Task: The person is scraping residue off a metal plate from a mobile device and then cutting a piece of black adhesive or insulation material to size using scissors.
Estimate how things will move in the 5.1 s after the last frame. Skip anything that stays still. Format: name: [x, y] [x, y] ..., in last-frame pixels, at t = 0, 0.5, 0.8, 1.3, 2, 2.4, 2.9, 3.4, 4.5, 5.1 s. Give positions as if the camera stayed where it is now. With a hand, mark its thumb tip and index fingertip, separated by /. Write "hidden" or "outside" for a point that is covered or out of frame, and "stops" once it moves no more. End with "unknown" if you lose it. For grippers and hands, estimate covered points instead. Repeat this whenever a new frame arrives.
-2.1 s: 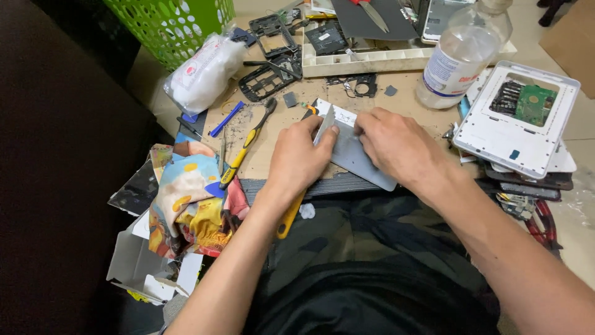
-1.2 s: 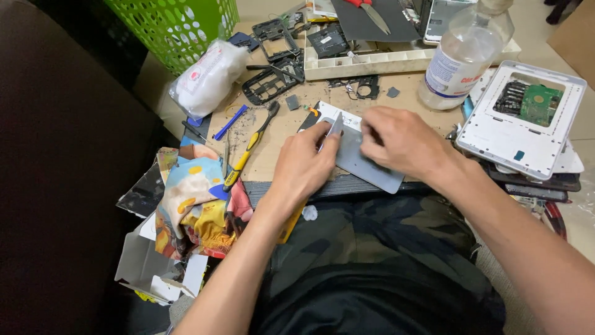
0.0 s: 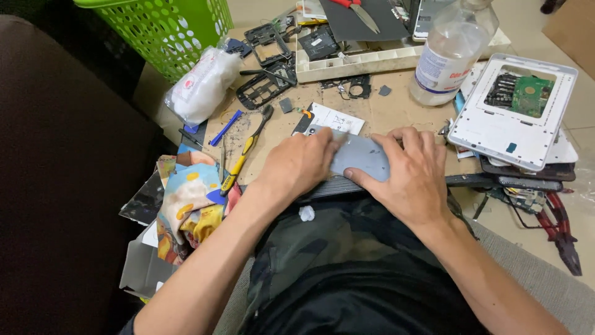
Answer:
left hand: [333, 145]/[325, 147] [334, 147]/[329, 149] [329, 146]/[326, 149] [335, 144]/[323, 152] [330, 148]/[326, 150] [338, 154]/[331, 157] [335, 148]/[327, 152] [332, 146]/[329, 150] [330, 147]/[327, 150] [322, 156]/[324, 162]

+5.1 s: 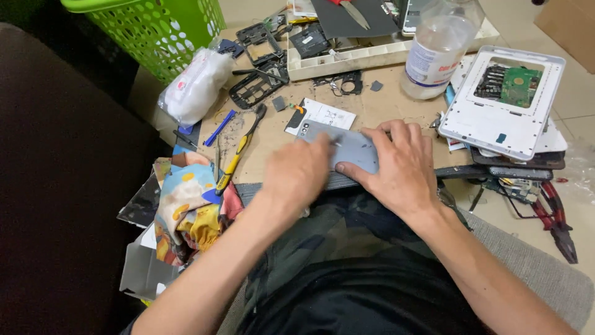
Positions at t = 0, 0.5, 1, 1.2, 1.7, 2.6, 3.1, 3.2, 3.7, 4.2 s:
gray phone back plate: [345, 148] [343, 147] [345, 148] [344, 148] [345, 148] [343, 147] [343, 146] [342, 146] [344, 146] [332, 145]
yellow utility knife: [299, 170] [295, 169] [294, 162] [291, 160] [297, 161] [283, 154] [284, 159] stops
left hand: [315, 150]/[318, 157] [313, 147]/[312, 152] [312, 136]/[311, 141] [306, 135]/[307, 139] [314, 136]/[314, 142] [306, 131]/[312, 128] [305, 138]/[308, 122] [303, 137]/[306, 121] [309, 140]/[313, 128] [306, 135]/[306, 129]
right hand: [339, 165]/[365, 134] [339, 165]/[367, 135] [339, 165]/[366, 135] [339, 165]/[366, 135] [339, 165]/[366, 135] [341, 162]/[368, 132] [342, 161]/[367, 132] [342, 161]/[367, 132] [350, 156]/[367, 118] [324, 166]/[335, 132]

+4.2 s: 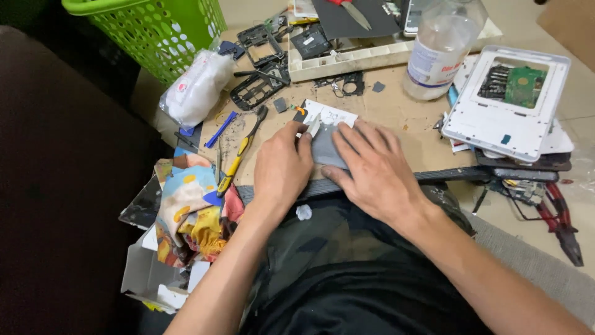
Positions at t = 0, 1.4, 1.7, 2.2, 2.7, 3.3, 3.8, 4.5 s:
gray phone back plate: [331, 147] [347, 146] stops
yellow utility knife: [284, 162] [283, 175] [289, 175] [287, 171] [282, 165] [282, 174] stops
left hand: [305, 137]/[305, 131] [320, 146]/[312, 146] [322, 144]/[316, 145] [320, 148]/[318, 147] [312, 144]/[309, 141] [317, 152]/[311, 149] [317, 149]/[309, 147] [317, 147]/[309, 145]
right hand: [324, 168]/[334, 134] [345, 161]/[368, 129] [344, 163]/[369, 129] [343, 161]/[369, 128] [344, 164]/[369, 128] [344, 165]/[370, 132] [342, 167]/[375, 132] [342, 166]/[376, 134]

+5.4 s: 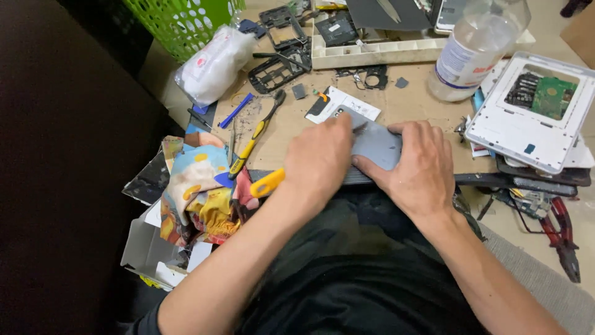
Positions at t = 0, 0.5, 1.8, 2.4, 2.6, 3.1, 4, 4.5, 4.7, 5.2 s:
yellow utility knife: [309, 157] [304, 162] [313, 153] [299, 149] [302, 149] [304, 148] [303, 149] [309, 148] [312, 155] [313, 158]
left hand: [344, 140]/[338, 134] [337, 140]/[332, 137] [351, 141]/[343, 129] [331, 127]/[332, 119] [338, 125]/[332, 122] [344, 130]/[336, 123] [341, 123]/[337, 119] [349, 129]/[340, 126] [352, 142]/[345, 130] [351, 140]/[344, 136]

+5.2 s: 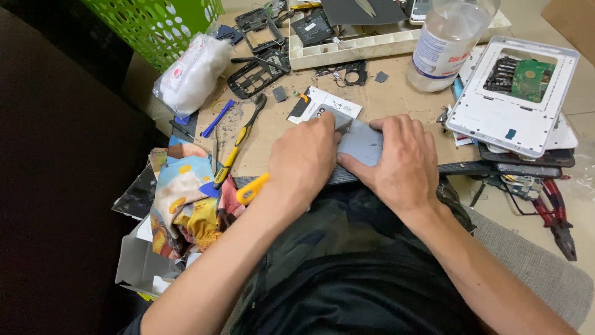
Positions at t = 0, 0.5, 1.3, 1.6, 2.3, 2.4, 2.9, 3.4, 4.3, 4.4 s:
yellow utility knife: [296, 159] [294, 162] [275, 149] [269, 150] [272, 141] [274, 142] [272, 143] [272, 145] [282, 143] [276, 143]
left hand: [332, 138]/[325, 135] [334, 148]/[327, 135] [310, 124]/[305, 121] [305, 127]/[301, 124] [308, 117]/[302, 116] [313, 118]/[305, 117] [310, 116]/[301, 116] [312, 125]/[302, 123] [320, 125]/[313, 122] [308, 118]/[303, 114]

